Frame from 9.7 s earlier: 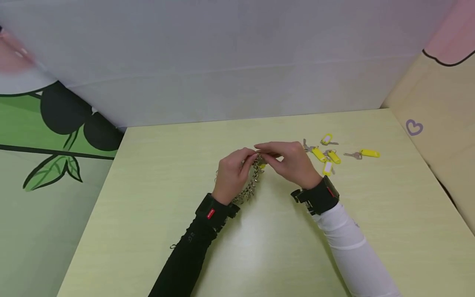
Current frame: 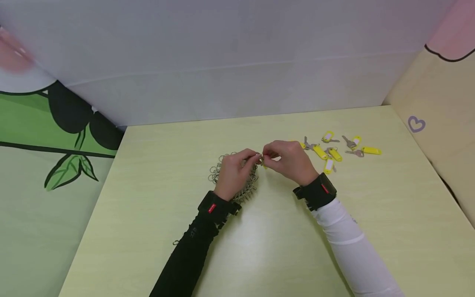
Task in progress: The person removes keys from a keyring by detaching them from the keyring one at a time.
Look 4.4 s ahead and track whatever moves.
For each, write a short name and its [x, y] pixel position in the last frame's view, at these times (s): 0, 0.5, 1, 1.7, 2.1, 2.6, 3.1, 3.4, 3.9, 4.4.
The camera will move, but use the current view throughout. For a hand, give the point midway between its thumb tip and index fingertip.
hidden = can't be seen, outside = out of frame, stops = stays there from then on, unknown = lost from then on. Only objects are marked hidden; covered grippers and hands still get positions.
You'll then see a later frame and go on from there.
key with yellow tag: [261, 162] [256, 160] hidden hidden hidden hidden [263, 155] [261, 157] [275, 149] [302, 145]
right hand: [258, 156] [251, 155] [248, 156] [251, 158] [250, 159] [251, 157] [252, 156] [253, 155] [271, 143] [298, 140]

